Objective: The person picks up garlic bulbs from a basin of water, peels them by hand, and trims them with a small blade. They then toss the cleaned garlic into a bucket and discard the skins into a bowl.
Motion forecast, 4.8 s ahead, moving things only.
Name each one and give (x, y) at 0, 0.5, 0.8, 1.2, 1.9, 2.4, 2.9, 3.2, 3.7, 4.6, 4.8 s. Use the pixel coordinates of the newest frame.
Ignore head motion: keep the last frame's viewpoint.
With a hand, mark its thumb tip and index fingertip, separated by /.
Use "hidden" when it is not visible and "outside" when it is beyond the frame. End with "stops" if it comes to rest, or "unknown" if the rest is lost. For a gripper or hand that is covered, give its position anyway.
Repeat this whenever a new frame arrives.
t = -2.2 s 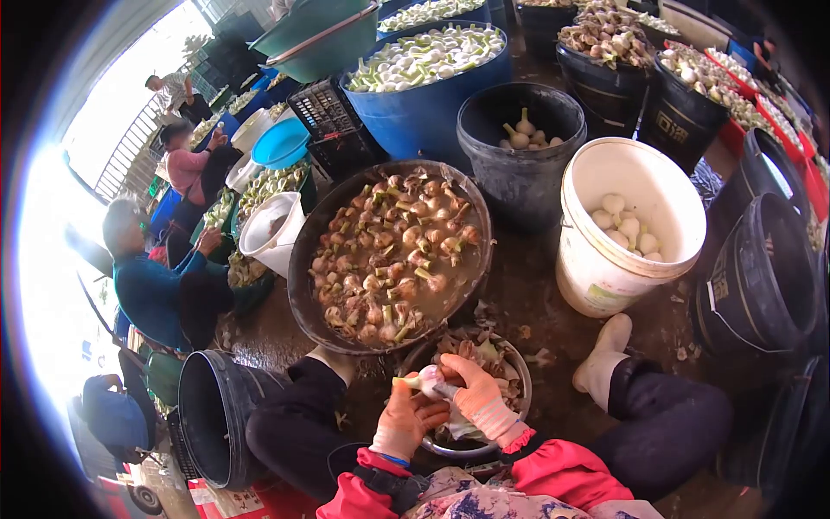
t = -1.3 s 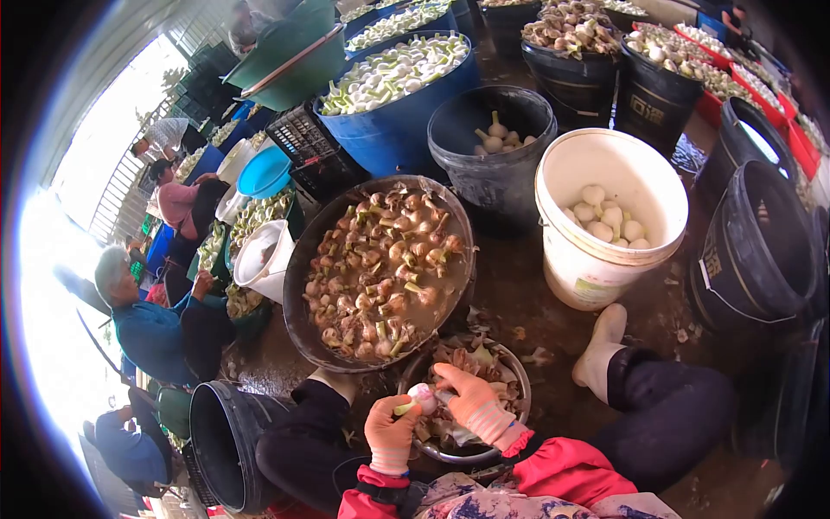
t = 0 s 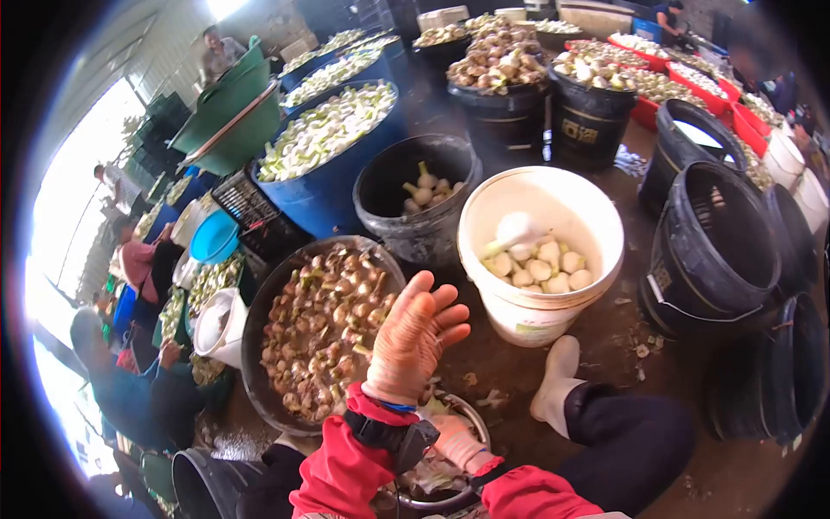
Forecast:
small metal blade: hidden (412, 440) (410, 436) (424, 414) (420, 433) (406, 442) (399, 457) (397, 462) (405, 456) (417, 445) (408, 458)
garlic bulb: (515, 231) (558, 262) stops
garlic bulb: hidden hidden hidden (364, 360) (409, 435) (387, 446) (375, 446) (376, 447) (359, 465) (368, 432) (386, 340)
left hand: (419, 301)/(431, 279) (395, 406)/(398, 414) (382, 352)/(376, 342) (379, 370)/(369, 347) (419, 447)/(404, 417) (362, 439)/(374, 428) (335, 415)/(358, 416) (363, 431)/(366, 427) (334, 457)/(345, 454) (347, 425)/(358, 425) (394, 348)/(387, 330)
right hand: (427, 429)/(428, 430) (408, 439)/(398, 440) (412, 437)/(401, 427) (418, 415)/(417, 405) (418, 429)/(413, 405) (399, 444)/(389, 432) (398, 461)/(385, 452) (405, 460)/(392, 454) (446, 422)/(436, 417) (409, 446)/(414, 445) (412, 455)/(405, 451)

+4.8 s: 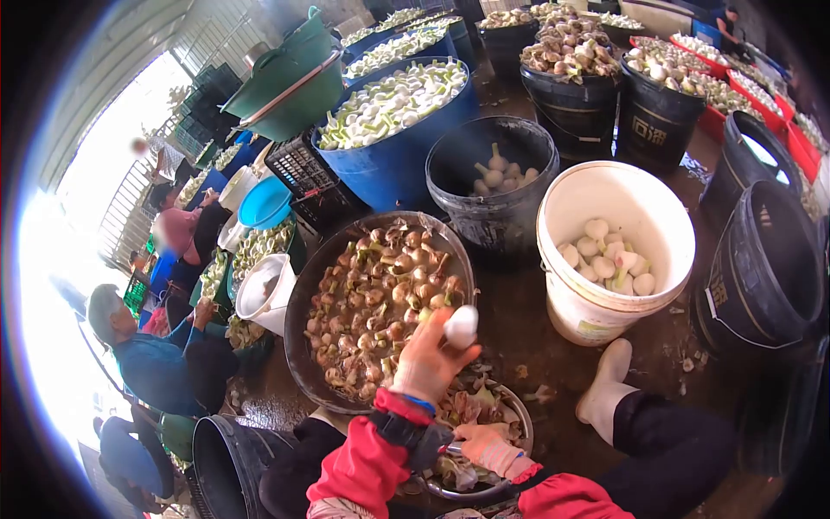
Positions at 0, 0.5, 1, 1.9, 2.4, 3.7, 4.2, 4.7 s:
small metal blade: (453, 448) (446, 430) (465, 411) (465, 431) (451, 439) (439, 447) (478, 424) (460, 433)
garlic bulb: hidden hidden (419, 385) (430, 429) (430, 426) (422, 452) (395, 436) (458, 328)
left hand: (470, 337)/(461, 315) (431, 345)/(418, 338) (405, 394)/(412, 368) (403, 416)/(414, 410) (405, 406)/(428, 406) (441, 460)/(411, 428) (361, 427)/(387, 422) (425, 324)/(441, 316)
right hand: (458, 446)/(451, 440) (455, 437)/(441, 419) (460, 408)/(458, 394) (468, 432)/(452, 406) (448, 439)/(440, 431) (444, 449)/(426, 423) (470, 419)/(464, 394) (449, 461)/(433, 454)

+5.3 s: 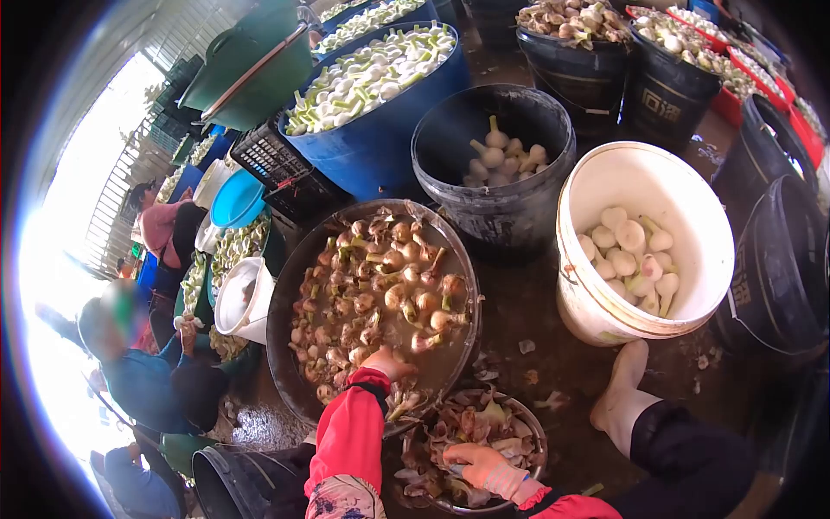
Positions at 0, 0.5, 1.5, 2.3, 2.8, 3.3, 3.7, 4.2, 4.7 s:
small metal blade: (455, 468) (469, 446) (467, 471) (484, 455) (492, 446) (455, 486) (501, 476) (502, 479) (492, 463)
garlic bulb: hidden (420, 446) (440, 480) (436, 469) outside (433, 494) (404, 474) (394, 450) (473, 121)
left hand: (411, 365)/(391, 350) (411, 455)/(413, 425) (446, 488)/(425, 459) (452, 468)/(424, 449) (405, 511)/(414, 495) (448, 494)/(418, 466) (375, 470)/(396, 463) (363, 451)/(382, 443) (448, 315)/(435, 298)
right hand: (465, 468)/(445, 452) (464, 444)/(465, 425) (462, 472)/(452, 459) (449, 490)/(445, 480) (489, 447)/(484, 442) (456, 486)/(439, 462) (480, 485)/(477, 447) (489, 483)/(473, 471) (455, 476)/(438, 468)

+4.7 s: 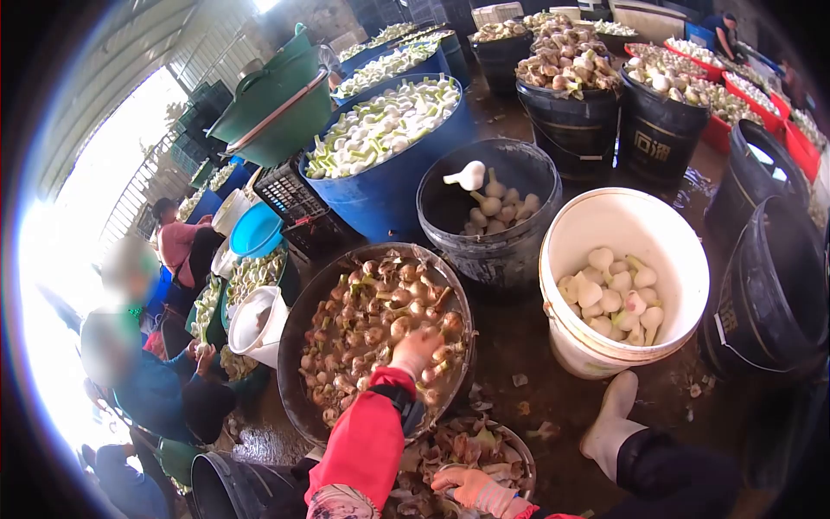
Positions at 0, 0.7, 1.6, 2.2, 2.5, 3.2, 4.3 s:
small metal blade: (475, 474) (467, 460) (459, 481) (447, 491) (441, 497) hidden (450, 476)
garlic bulb: hidden (442, 456) (441, 483) (434, 488) (420, 473) (408, 501) (504, 168)
left hand: (444, 347)/(434, 332) (455, 473)/(449, 435) (437, 495)/(430, 467) (413, 480)/(407, 457) (386, 454)/(399, 448) (371, 484)/(403, 484) (437, 359)/(444, 351)
right hand: (445, 491)/(428, 482) (469, 458)/(466, 435) (453, 479)/(450, 458) (441, 491)/(434, 480) (434, 499)/(429, 488) (470, 488)/(453, 482) (457, 477)/(442, 459)

